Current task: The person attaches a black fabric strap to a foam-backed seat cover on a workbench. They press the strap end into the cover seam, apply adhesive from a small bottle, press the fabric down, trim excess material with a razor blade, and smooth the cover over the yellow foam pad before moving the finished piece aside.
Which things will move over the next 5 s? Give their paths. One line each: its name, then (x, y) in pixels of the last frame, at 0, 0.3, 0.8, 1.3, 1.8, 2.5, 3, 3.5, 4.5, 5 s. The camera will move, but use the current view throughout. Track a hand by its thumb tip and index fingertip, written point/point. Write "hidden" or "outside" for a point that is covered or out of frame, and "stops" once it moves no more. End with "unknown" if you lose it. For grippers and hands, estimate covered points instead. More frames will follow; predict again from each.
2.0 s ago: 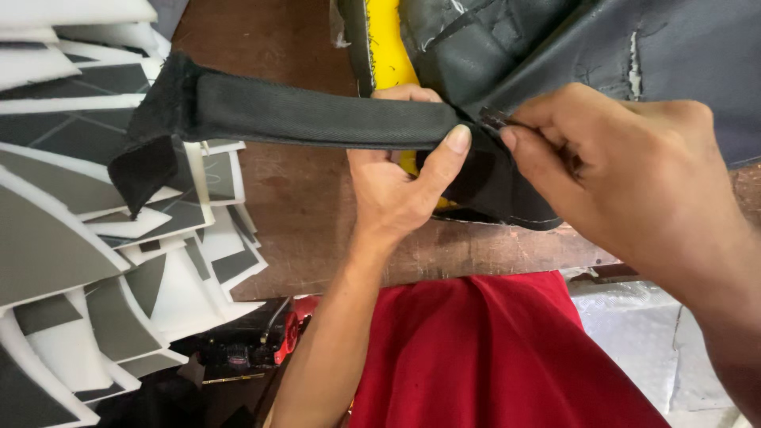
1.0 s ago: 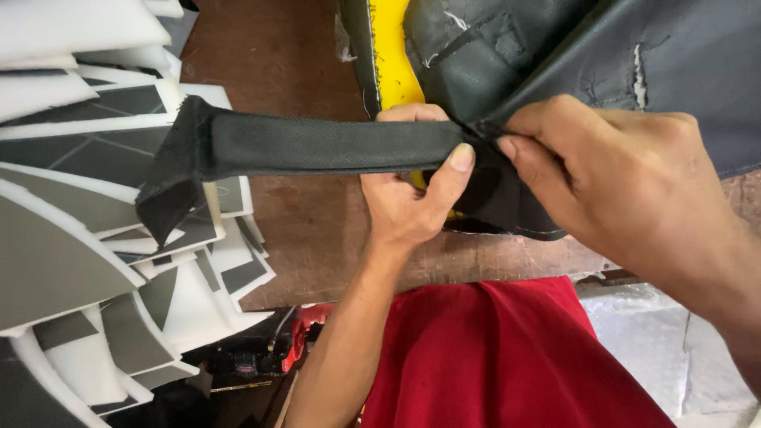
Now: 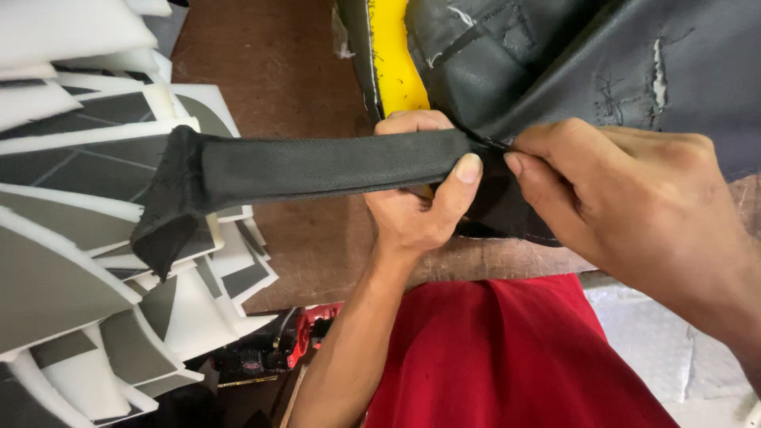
black padded fabric strap: (319, 166) (323, 177) (327, 190) (331, 193) (333, 190) (355, 150) (360, 103) (356, 110) (354, 94) (353, 89)
double-edged razor blade: (497, 145) (494, 147) (504, 151) (510, 152) (505, 149) (605, 183) (577, 187) (541, 187) (531, 187) (531, 187)
left hand: (471, 162)/(441, 139) (477, 164)/(443, 140) (474, 174)/(437, 135) (476, 169)/(438, 133) (474, 169)/(440, 134) (555, 160)/(520, 173) (518, 165)/(500, 178) (516, 174)/(497, 189) (511, 173)/(491, 191) (512, 173)/(487, 194)
right hand: (524, 168)/(538, 157) (515, 162)/(528, 153) (532, 166)/(540, 154) (534, 166)/(536, 158) (521, 155)/(531, 152) (609, 195)/(607, 196) (586, 195)/(604, 186) (550, 195)/(565, 186) (543, 203)/(556, 196) (544, 207)/(556, 200)

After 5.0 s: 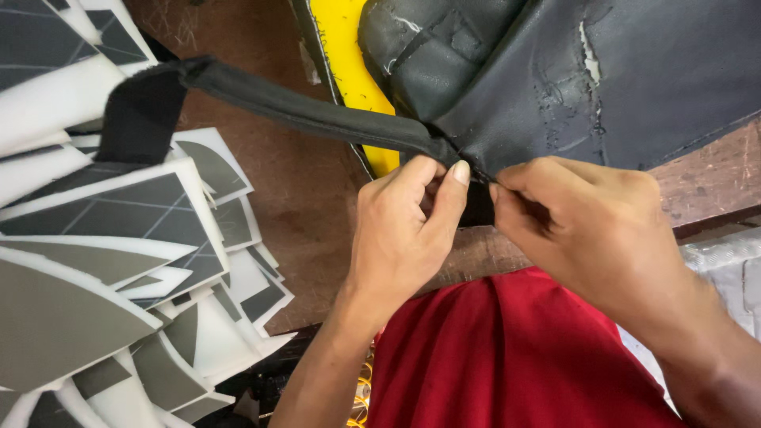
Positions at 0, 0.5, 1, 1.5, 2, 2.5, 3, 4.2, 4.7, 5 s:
black padded fabric strap: (303, 111) (305, 111) (306, 111) (305, 111) (305, 114) (306, 116) (308, 119) (313, 125) (307, 118) (314, 117)
double-edged razor blade: (486, 177) (488, 179) (494, 184) (485, 180) (489, 185) (480, 184) (495, 190) (557, 201) (657, 242) (620, 246)
black and yellow vinyl seat cover: (565, 57) (565, 57) (565, 57) (565, 57) (565, 57) (565, 57) (565, 57) (565, 57) (565, 57) (553, 74)
left hand: (464, 166)/(448, 190) (465, 166)/(451, 191) (463, 167)/(449, 193) (461, 167)/(450, 188) (459, 168)/(446, 190) (461, 172)/(450, 193) (459, 171)/(444, 192) (467, 195)/(457, 207) (447, 231)/(469, 227) (472, 221)/(478, 210)
right hand: (502, 194)/(511, 186) (502, 192)/(514, 190) (510, 196)/(520, 192) (502, 196)/(507, 186) (507, 199)/(514, 195) (496, 197)/(503, 190) (507, 198)/(523, 196) (567, 216)/(572, 207) (659, 260)/(655, 268) (615, 266)/(610, 257)

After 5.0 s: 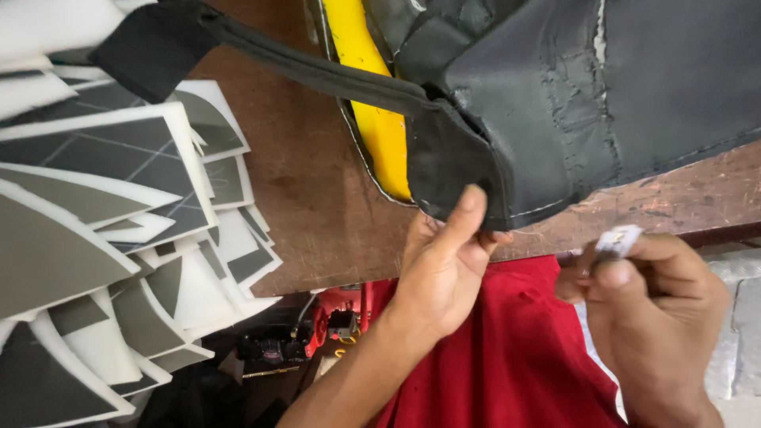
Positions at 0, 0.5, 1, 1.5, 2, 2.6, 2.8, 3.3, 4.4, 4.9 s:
black padded fabric strap: (314, 74) (352, 83) (364, 83) (363, 76) (349, 74) (370, 85) (361, 83) (347, 85) (318, 72) (312, 74)
double-edged razor blade: (617, 243) (541, 245) (529, 238) (527, 239) (549, 195) (546, 192) (537, 182) (488, 171) (443, 151) (502, 168)
black and yellow vinyl seat cover: (573, 53) (588, 100) (584, 119) (590, 108) (577, 96) (577, 96) (579, 103) (571, 115) (552, 93) (546, 84)
left hand: (468, 201)/(476, 190) (475, 231)/(479, 232) (476, 229)/(486, 243) (484, 237)/(486, 235) (488, 258)/(491, 283) (504, 145)/(464, 178) (481, 143)/(452, 175) (462, 154)/(437, 182) (436, 157)/(425, 183) (431, 156)/(422, 183)
right hand: (608, 262)/(605, 253) (544, 259)/(573, 222) (532, 247)/(556, 217) (529, 254)/(554, 224) (557, 208)/(589, 176) (553, 194)/(567, 183) (550, 198)/(563, 176) (513, 176)/(509, 165) (469, 167)/(458, 145) (517, 173)/(519, 178)

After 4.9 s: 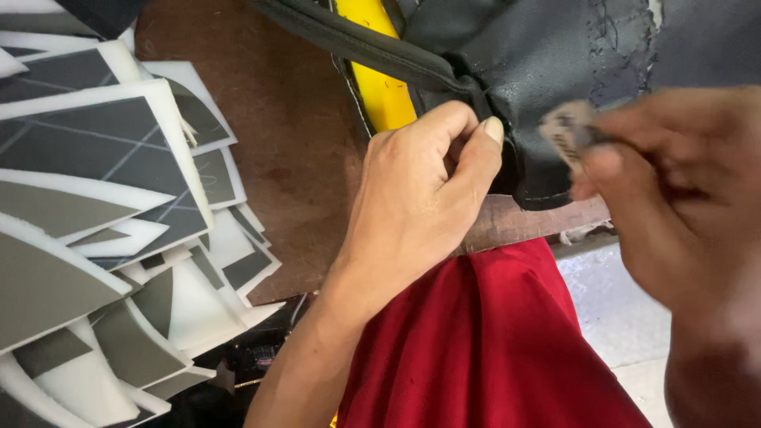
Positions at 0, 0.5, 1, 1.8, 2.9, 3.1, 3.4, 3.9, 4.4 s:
black padded fabric strap: (341, 38) (336, 36) (336, 42) (321, 42) (315, 50) (314, 51) (312, 50) (313, 55) (313, 61)
double-edged razor blade: (571, 133) (562, 119) (522, 137) (508, 139) (513, 158) (518, 165) (526, 168) (512, 177) (508, 166)
black and yellow vinyl seat cover: (612, 38) (614, 40) (606, 53) (600, 54) (605, 63) stops
left hand: (495, 123)/(476, 158) (497, 126)/(477, 162) (493, 129)/(475, 160) (485, 137)/(467, 165) (490, 152)/(469, 177) (492, 153)/(467, 177) (489, 155)/(465, 175) (489, 161)/(467, 178) (491, 167)/(470, 183)
right hand: (591, 137)/(589, 144) (563, 136)/(586, 111) (529, 155)/(549, 153) (506, 162)/(536, 163) (522, 176)/(542, 176) (533, 183)/(550, 189) (543, 188)/(563, 185) (533, 197)/(554, 208) (518, 187)/(541, 205)

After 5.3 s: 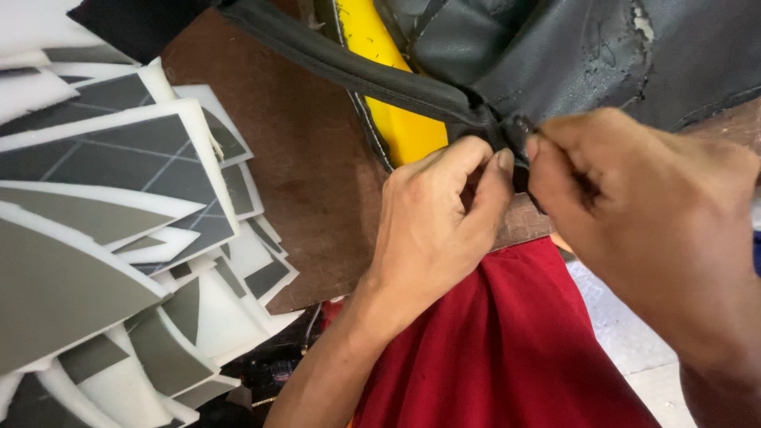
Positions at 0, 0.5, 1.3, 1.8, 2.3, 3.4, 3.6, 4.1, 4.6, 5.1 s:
black padded fabric strap: (341, 65) (340, 65) (349, 48) (347, 48) (343, 52) (340, 29) (324, 23) (283, 77) (261, 140) (353, 274)
double-edged razor blade: (523, 127) (521, 134) (540, 140) (549, 149) (614, 142) (581, 88) (550, 74) (525, 106) (524, 119) (627, 118)
black and yellow vinyl seat cover: (604, 45) (602, 44) (608, 33) (613, 34) (595, 28) (601, 6) (599, 3) (598, 3) (588, 10) (592, 7)
left hand: (504, 158)/(486, 179) (503, 158)/(488, 175) (492, 128)/(471, 160) (497, 130)/(472, 165) (557, 160)/(500, 125) (468, 81)/(467, 101) (474, 90)/(473, 120) (485, 131)/(487, 165) (468, 153)/(467, 173) (505, 204)/(484, 219)
right hand: (535, 140)/(556, 149) (532, 143)/(552, 141) (564, 147)/(559, 120) (557, 164)/(572, 126) (619, 164)/(650, 142) (598, 112)/(623, 91) (572, 91)/(592, 84) (535, 116)/(557, 102) (523, 133)/(550, 124) (614, 165)/(629, 164)

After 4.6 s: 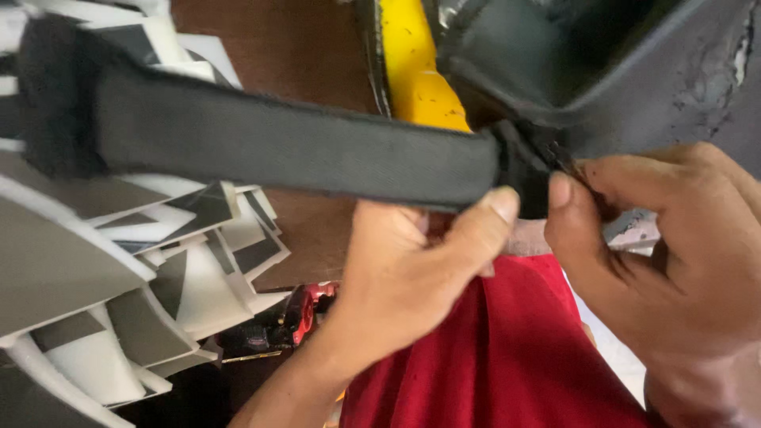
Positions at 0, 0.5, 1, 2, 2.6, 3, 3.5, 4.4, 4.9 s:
black padded fabric strap: (279, 145) (359, 299) hidden hidden hidden hidden hidden hidden hidden
double-edged razor blade: (571, 166) (664, 167) (684, 157) (575, 209) (598, 217) (579, 217) outside outside outside
black and yellow vinyl seat cover: (666, 57) (671, 55) (683, 33) (656, 32) (667, 32) (659, 31) outside outside outside
left hand: (506, 198)/(501, 218) (534, 258)/(507, 265) (568, 356)/(524, 350) (528, 237)/(518, 234) (523, 244)/(521, 230) (519, 246)/(514, 235) (532, 157)/(511, 142) outside unknown
right hand: (566, 181)/(599, 180) (639, 213)/(654, 214) (691, 179)/(706, 171) (600, 220)/(612, 198) (636, 254)/(620, 218) (637, 254)/(630, 225) outside outside outside

